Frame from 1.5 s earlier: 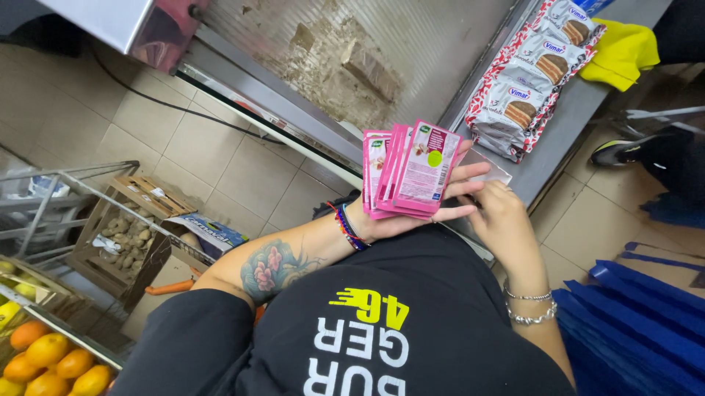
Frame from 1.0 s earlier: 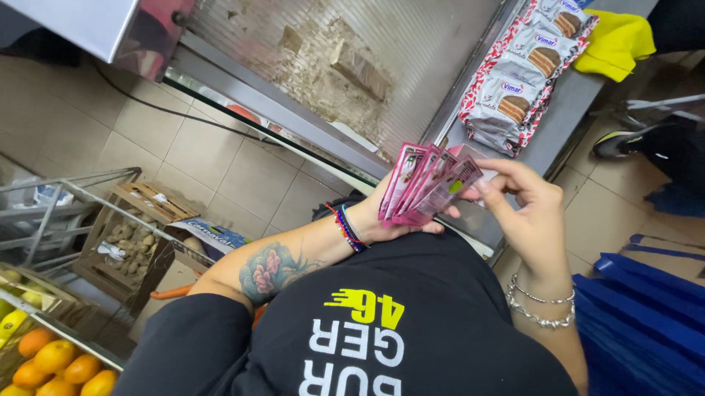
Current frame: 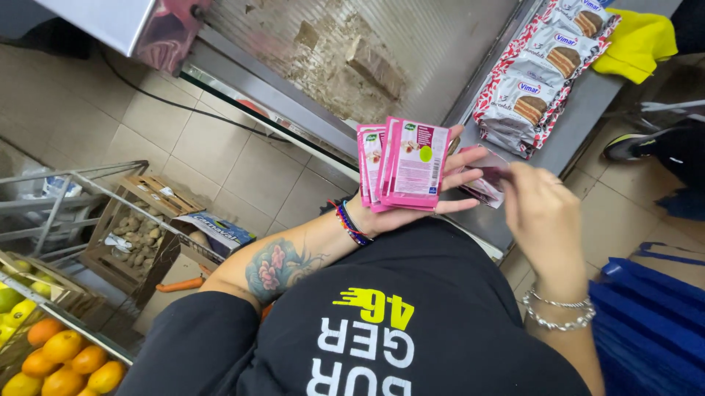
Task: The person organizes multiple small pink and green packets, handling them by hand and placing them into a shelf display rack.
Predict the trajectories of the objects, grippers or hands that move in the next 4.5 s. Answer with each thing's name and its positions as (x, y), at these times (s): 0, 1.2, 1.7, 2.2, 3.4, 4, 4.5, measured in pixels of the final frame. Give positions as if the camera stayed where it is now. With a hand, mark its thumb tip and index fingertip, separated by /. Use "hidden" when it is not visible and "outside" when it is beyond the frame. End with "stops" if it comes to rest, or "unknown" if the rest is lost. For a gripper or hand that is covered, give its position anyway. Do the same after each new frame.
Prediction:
stack of pink seasoning packets: (403, 165) (435, 197) (421, 191) (402, 178) (397, 199) (395, 190) (383, 200)
pink seasoning packet: hidden (470, 205) (517, 205) (502, 178) hidden hidden hidden
pink seasoning packet: hidden hidden hidden hidden (430, 205) (522, 224) (485, 181)
left hand: (423, 139)/(463, 130) (426, 152)/(473, 157) (432, 156)/(483, 164) (387, 145)/(448, 148) (398, 166)/(435, 191) (406, 153)/(462, 179) (363, 165)/(432, 163)
right hand: (508, 182)/(507, 173) (470, 216)/(489, 171) (560, 199)/(569, 192) (541, 188)/(537, 183) (448, 214)/(464, 192) (568, 215)/(584, 210) (515, 195)/(500, 193)

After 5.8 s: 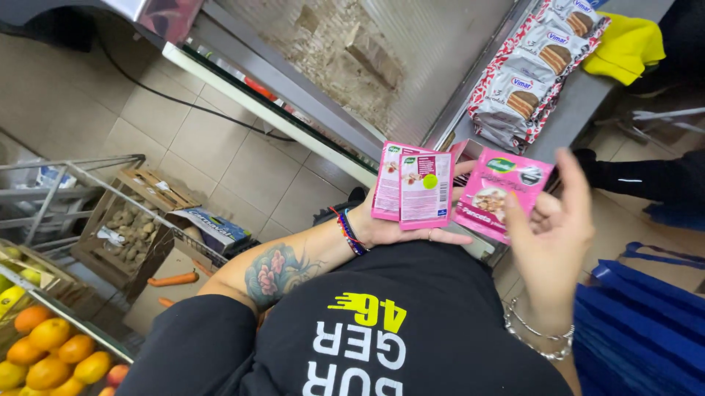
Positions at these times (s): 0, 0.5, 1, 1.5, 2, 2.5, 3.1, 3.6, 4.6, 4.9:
stack of pink seasoning packets: (414, 186) (397, 167) (409, 171) (435, 180) (429, 180) (473, 146) (483, 161) hidden hidden hidden
pink seasoning packet: (502, 195) (502, 162) hidden hidden hidden hidden hidden hidden hidden hidden
pink seasoning packet: hidden hidden hidden hidden (528, 157) (491, 155) (492, 168) hidden hidden hidden
small pink carton: (467, 163) (467, 163) (467, 163) (467, 163) (467, 163) (467, 163) (467, 163) (481, 167) outside outside
left hand: (419, 148)/(475, 156) (394, 137)/(448, 143) (401, 139)/(454, 146) (440, 158)/(452, 147) (420, 165)/(425, 158) (471, 148)/(474, 130) (466, 160)/(472, 155) (476, 173)/(486, 147) (475, 170)/(505, 76) outside
right hand: (511, 197)/(564, 153) (517, 177)/(534, 172) (498, 180)/(500, 179) (443, 190)/(453, 173) (542, 167)/(558, 157) (501, 177)/(514, 160) (513, 182)/(510, 173) (467, 198)/(519, 144) unknown

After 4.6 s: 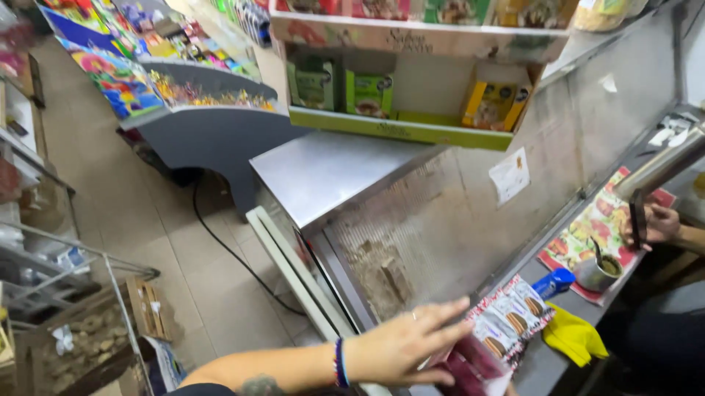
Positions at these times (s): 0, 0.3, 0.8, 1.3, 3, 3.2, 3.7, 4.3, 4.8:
small pink carton: (465, 274) (466, 230) (430, 95) (418, 88) hidden hidden hidden hidden hidden
small green carton: (457, 11) (457, 11) (457, 11) (457, 11) outside outside outside outside outside
left hand: (451, 379)/(471, 325) (407, 208)/(406, 177) (391, 160)/(391, 133) (390, 150)/(398, 115) unknown

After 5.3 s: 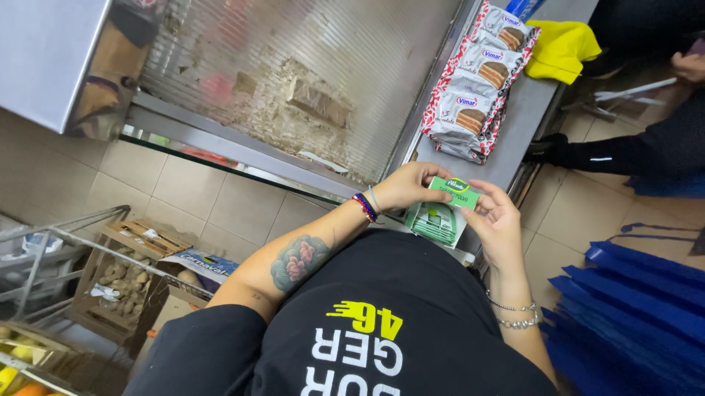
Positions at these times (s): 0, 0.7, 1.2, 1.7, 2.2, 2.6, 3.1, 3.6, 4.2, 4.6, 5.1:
small green carton: (438, 217) (438, 218) (435, 221) (437, 224) (440, 211) (440, 205) (449, 180) stops
stack of green seasoning packets: (435, 223) (435, 223) (435, 223) (435, 223) (437, 215) (439, 211) (496, 220) (444, 275) (445, 240) stops
green seasoning packet: hidden hidden hidden hidden hidden hidden hidden (451, 272) (460, 248) (461, 250) (491, 299)
left hand: (452, 198)/(457, 181) (451, 201)/(462, 173) (440, 207)/(460, 183) (420, 245)/(429, 179) (425, 245)/(436, 171) (420, 229)/(423, 188) (417, 220)/(421, 147) (432, 279)/(460, 267) (435, 256)/(462, 241) (429, 254)/(458, 240) (432, 244)/(452, 244)
right hand: (458, 207)/(469, 179) (451, 215)/(464, 180) (453, 205)/(455, 198) (459, 246)/(464, 246) (448, 215)/(449, 205) (456, 228)/(447, 213) (548, 216)/(540, 220) (477, 246)/(484, 227) (470, 245)/(496, 222) (482, 244)/(511, 226) (526, 270)/(496, 273)

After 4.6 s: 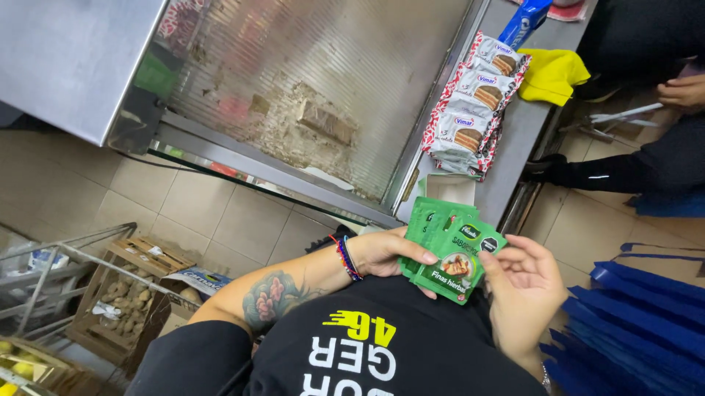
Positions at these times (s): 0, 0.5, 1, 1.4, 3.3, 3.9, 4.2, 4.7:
stack of green seasoning packets: (443, 244) (444, 247) (434, 260) (442, 250) (465, 265) (503, 329) (551, 328) (683, 245)
green seasoning packet: (463, 259) (492, 304) (460, 303) (490, 279) hidden hidden hidden hidden
left hand: (431, 262)/(459, 249) (435, 253)/(453, 254) (441, 267)/(452, 273) (435, 261)/(455, 260) (460, 264)/(444, 247) (521, 304)/(544, 290) (577, 312)/(592, 292) (690, 239)/(658, 192)
right hand: (482, 252)/(509, 235) (524, 276)/(496, 278) (453, 289)/(443, 262) (493, 275)/(502, 269) (458, 295)/(473, 249) (477, 345)/(497, 316) (530, 343)/(540, 303) (649, 263)/(668, 237)

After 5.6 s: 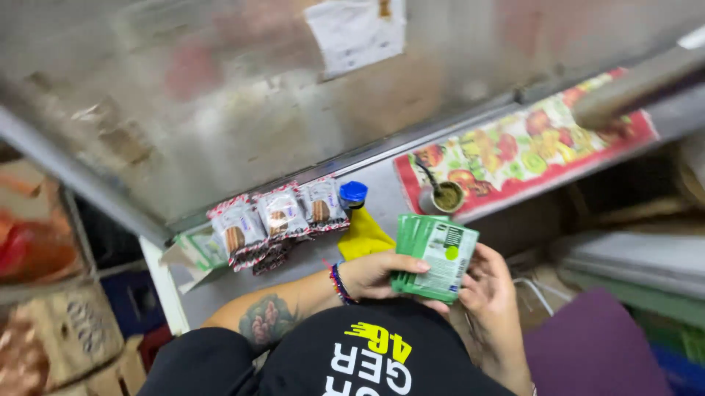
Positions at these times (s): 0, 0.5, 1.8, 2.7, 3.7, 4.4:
stack of green seasoning packets: (434, 259) (425, 242) (374, 310) (323, 315) (342, 320) (346, 297)
left hand: (426, 270)/(456, 263) (417, 255)/(435, 226) (385, 330)/(375, 297) (304, 338)/(322, 310) (325, 357)/(339, 311) (332, 336)/(337, 293)
right hand: (453, 289)/(469, 248) (467, 245)/(431, 214) (401, 279)/(385, 278) (371, 306)/(355, 281) (384, 324)/(376, 293) (388, 296)/(379, 266)

